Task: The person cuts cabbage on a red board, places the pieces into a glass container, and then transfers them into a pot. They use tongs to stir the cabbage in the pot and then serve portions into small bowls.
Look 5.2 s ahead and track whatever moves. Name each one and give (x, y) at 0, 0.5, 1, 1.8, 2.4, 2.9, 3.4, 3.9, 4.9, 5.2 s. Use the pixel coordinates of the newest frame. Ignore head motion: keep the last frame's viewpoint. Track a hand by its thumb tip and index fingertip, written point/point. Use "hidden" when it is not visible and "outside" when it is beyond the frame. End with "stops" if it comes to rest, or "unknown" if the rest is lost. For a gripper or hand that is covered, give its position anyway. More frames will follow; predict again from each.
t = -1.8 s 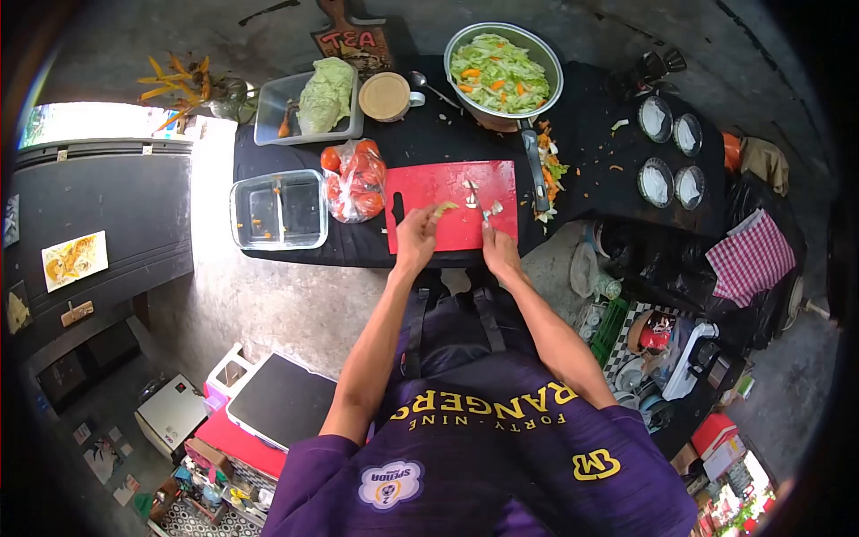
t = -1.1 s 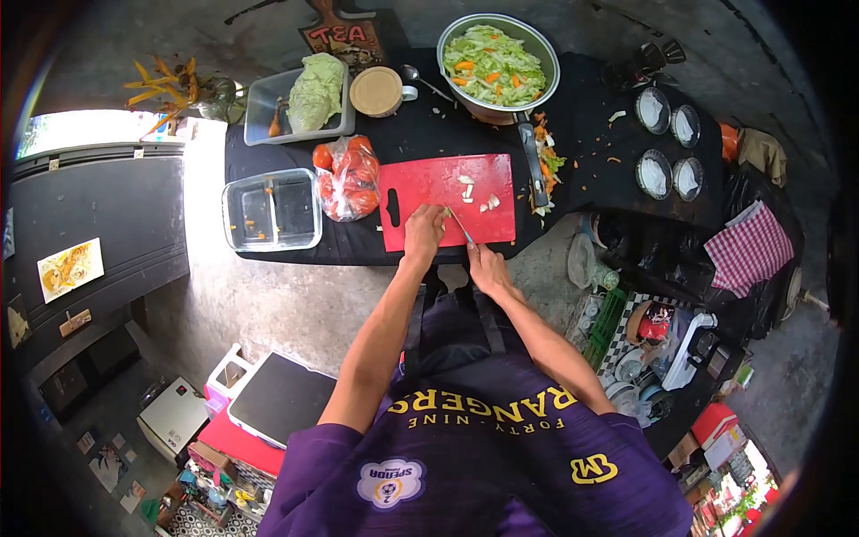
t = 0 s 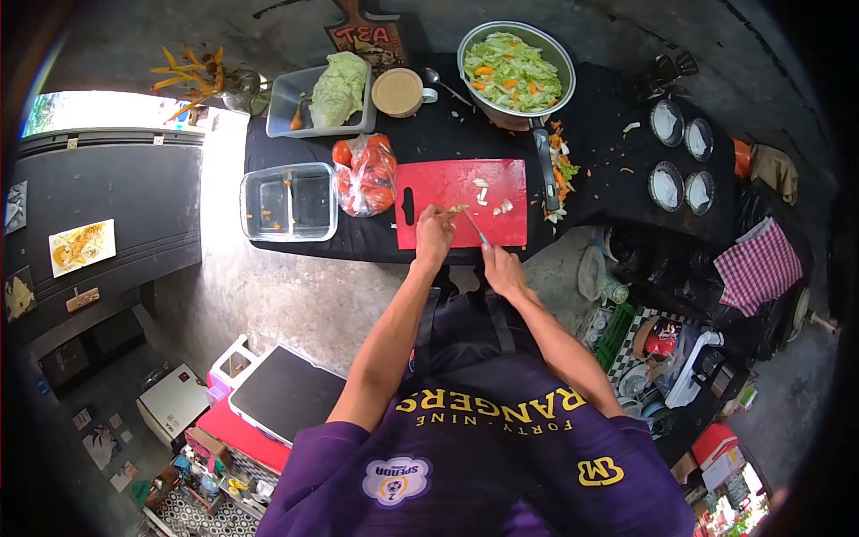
small knife with light blue handle: (479, 232) (476, 243) (486, 231) (460, 239) (527, 227) (556, 230) (603, 245) (598, 223) (560, 224) (537, 215)
white cabbage trimmings: (490, 197) (490, 197) (490, 197) (490, 197) (490, 197) (484, 186) (522, 172) (558, 159) hidden hidden
left hand: (443, 220)/(451, 214) (443, 215)/(438, 213) (443, 208)/(443, 203) (436, 225)/(438, 220) (466, 217)/(461, 202) (514, 207)/(491, 176) (509, 162)/(494, 177) (563, 146)/(564, 153) (522, 191)/(512, 174) (479, 191)/(476, 185)
right hand: (485, 245)/(490, 253) (481, 254)/(490, 265) (490, 241)/(497, 250) (466, 246)/(474, 260) (527, 238)/(523, 250) (563, 243)/(555, 260) (609, 261)/(598, 283) (605, 238)/(597, 259) (567, 237)/(561, 260) (541, 231)/(538, 244)

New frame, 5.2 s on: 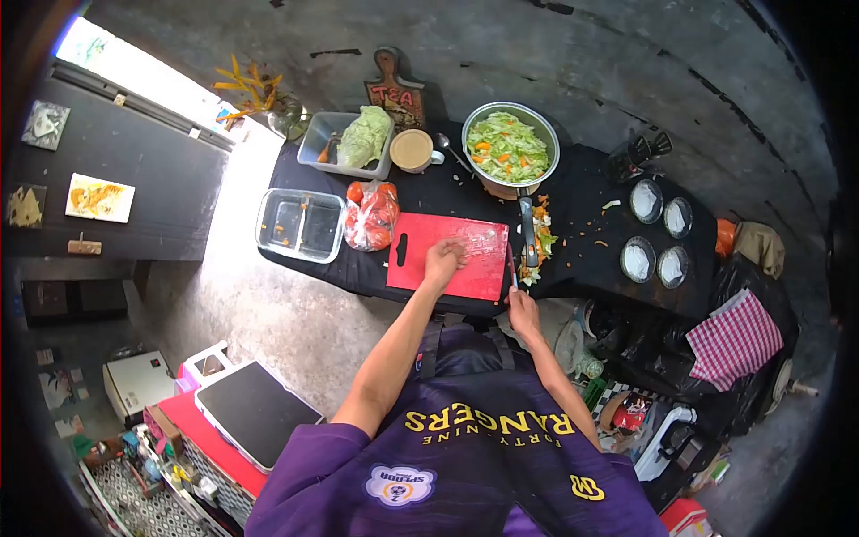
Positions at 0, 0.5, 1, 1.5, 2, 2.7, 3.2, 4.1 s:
small knife with light blue handle: (513, 275) (473, 265) (497, 268) (443, 220) (464, 215) stops
left hand: (462, 245)/(462, 240) (427, 252)/(429, 247) (416, 258)/(419, 248) (390, 256)/(393, 246) (405, 264)/(408, 255) (630, 200)/(623, 173) (662, 166)/(647, 146) (679, 155)/(666, 142)
right hand: (513, 288)/(510, 301) (476, 277)/(484, 280) (488, 277)/(492, 282) (457, 231)/(462, 216) (457, 251)/(469, 230) (643, 245)/(640, 236) (653, 180)/(660, 159) (657, 167)/(667, 153)

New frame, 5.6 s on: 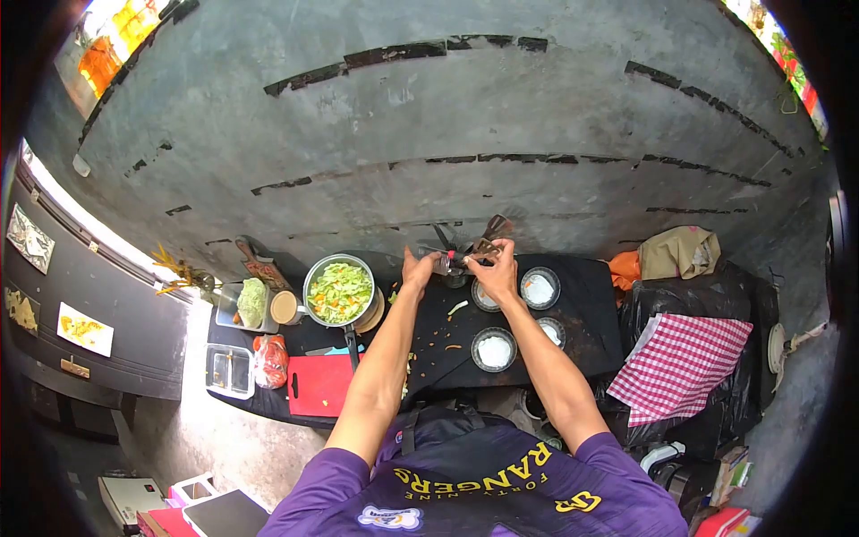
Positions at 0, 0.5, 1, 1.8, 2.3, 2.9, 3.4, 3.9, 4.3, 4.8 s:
metal tongs: (489, 239) (494, 235) (499, 236) (502, 246) (508, 249) (514, 253) (524, 262) (522, 264) (524, 273) (525, 289)
small grater with red and black handle: (435, 256) (430, 250) (378, 239) (418, 259) (441, 249) hidden hidden hidden hidden hidden
black-handled peeler: (444, 242) (444, 242) (452, 236) (461, 230) (470, 228) (473, 225) (482, 230) (480, 229) (486, 239) (484, 248)
left hand: (438, 253)/(405, 246) (407, 245)/(411, 242) (354, 240)/(351, 234) (407, 259)/(399, 254) (443, 253)/(434, 242) (468, 251)/(459, 244) (473, 251)/(466, 243) (470, 257)/(459, 249) (471, 263)/(463, 258) (469, 268)/(463, 258)
right hand: (468, 260)/(493, 245) (471, 258)/(495, 239) (480, 247)/(499, 235) (489, 253)/(490, 252) (491, 257)/(518, 250) (505, 259)/(524, 248) (519, 263)/(530, 250) (530, 263)/(530, 259) (535, 274)/(535, 270) (527, 295)/(544, 275)

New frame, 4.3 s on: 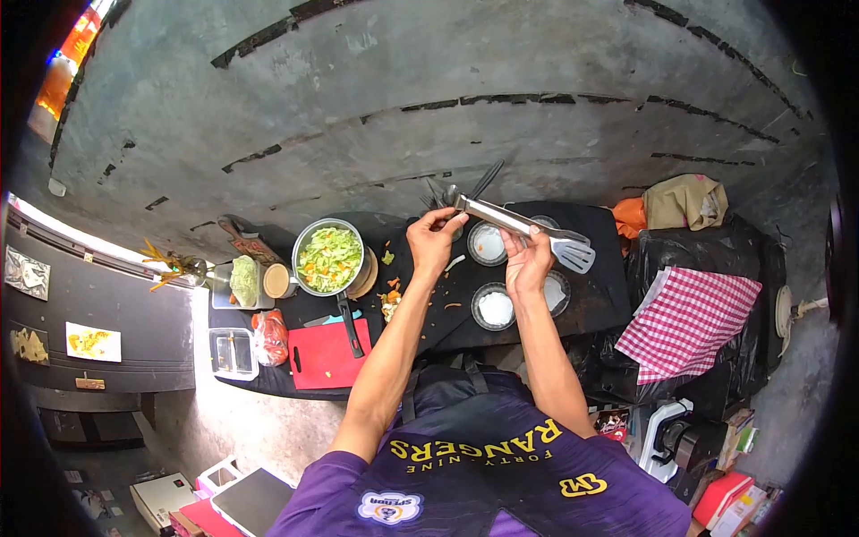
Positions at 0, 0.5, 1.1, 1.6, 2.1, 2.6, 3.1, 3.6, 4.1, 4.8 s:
metal tongs: (522, 226) (523, 243) (480, 293) (470, 311) (465, 324) (465, 324) (460, 327) (461, 334) (451, 327) (458, 341)
black-handled peeler: (478, 189) (475, 200) (447, 247) (442, 270) (464, 281) (477, 278) (475, 278) (469, 290) (452, 303) (471, 301)
left hand: (463, 218)/(454, 212) (460, 223)/(453, 213) (428, 235)/(452, 228) (422, 252)/(445, 234) (444, 261)/(460, 249) (460, 267)/(469, 251) (464, 276)/(475, 264) (449, 276)/(465, 268) (424, 272)/(445, 261) (453, 299)/(469, 283)
right hand: (534, 227)/(534, 222) (526, 253)/(544, 229) (459, 313)/(500, 289) (511, 296)/(514, 287) (468, 307)/(469, 281) (487, 308)/(489, 283) (482, 309)/(486, 289) (472, 319)/(480, 296) (459, 340)/(467, 317) (479, 333)/(484, 311)

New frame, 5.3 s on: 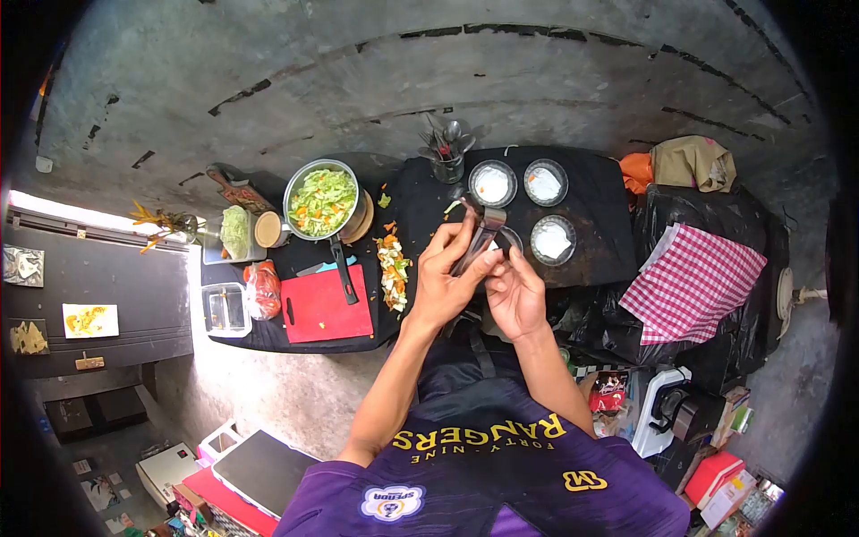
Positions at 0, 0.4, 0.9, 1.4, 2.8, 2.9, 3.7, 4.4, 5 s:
metal tongs: (471, 255) (467, 258) (412, 247) (387, 255) (383, 269) (385, 269) (371, 247) (370, 262) (403, 281)
black-handled peeler: (476, 217) (482, 218) (441, 211) (429, 199) (428, 236) (429, 238) (439, 249) (430, 145) hidden
left hand: (491, 256)/(472, 211) (472, 268)/(462, 221) (416, 251)/(409, 206) (400, 239)/(394, 196) (374, 213)/(396, 213) (375, 211)/(395, 213) (342, 206)/(359, 207) (342, 222)/(358, 231) (407, 239)/(421, 251)
right hand: (520, 249)/(504, 239) (496, 257)/(477, 243) (465, 251)/(458, 228) (453, 239)/(448, 218) (441, 256)/(429, 252) (439, 260)/(426, 259) (451, 279)/(448, 276) (433, 154)/(457, 132) (419, 218)/(422, 219)

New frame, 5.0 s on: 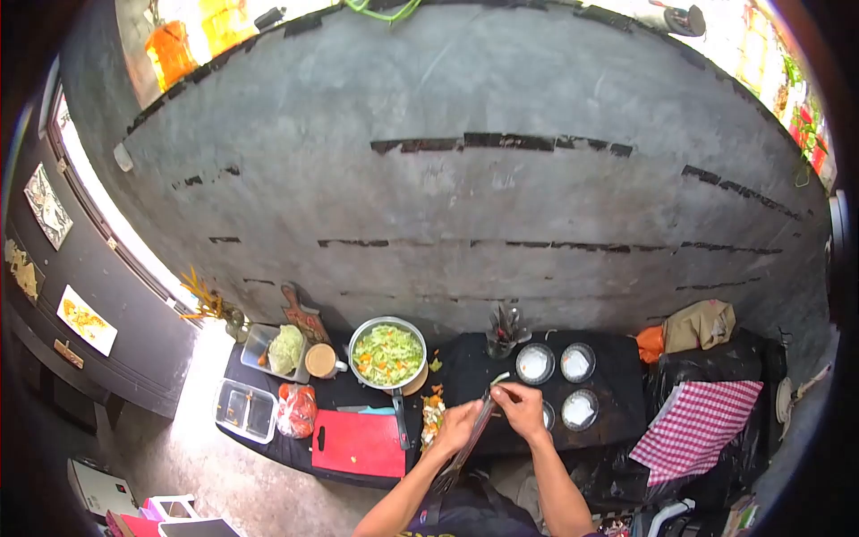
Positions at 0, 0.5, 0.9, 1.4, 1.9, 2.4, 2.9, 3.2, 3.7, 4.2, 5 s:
metal tongs: (470, 436) (471, 448) (449, 445) (387, 456) (379, 438) (406, 411) (395, 389) (398, 368) (396, 366) (387, 362) (387, 353)
left hand: (479, 405)/(484, 415) (473, 431)/(477, 431) (440, 463)/(436, 441) (374, 468)/(376, 446) (359, 456)/(359, 431) (389, 432)/(381, 407) (391, 400)/(355, 366) (407, 415)/(388, 408) (398, 413)/(396, 409) (388, 408)/(388, 411) (388, 408)/(387, 410)
right hand: (496, 390)/(494, 391) (480, 428)/(477, 416) (448, 448)/(454, 429) (368, 461)/(373, 452) (369, 443)/(377, 433) (422, 396)/(431, 369) (407, 401)/(410, 371) (407, 378)/(426, 362) (395, 367)/(407, 368) (380, 363)/(403, 359) (388, 359)/(404, 348)

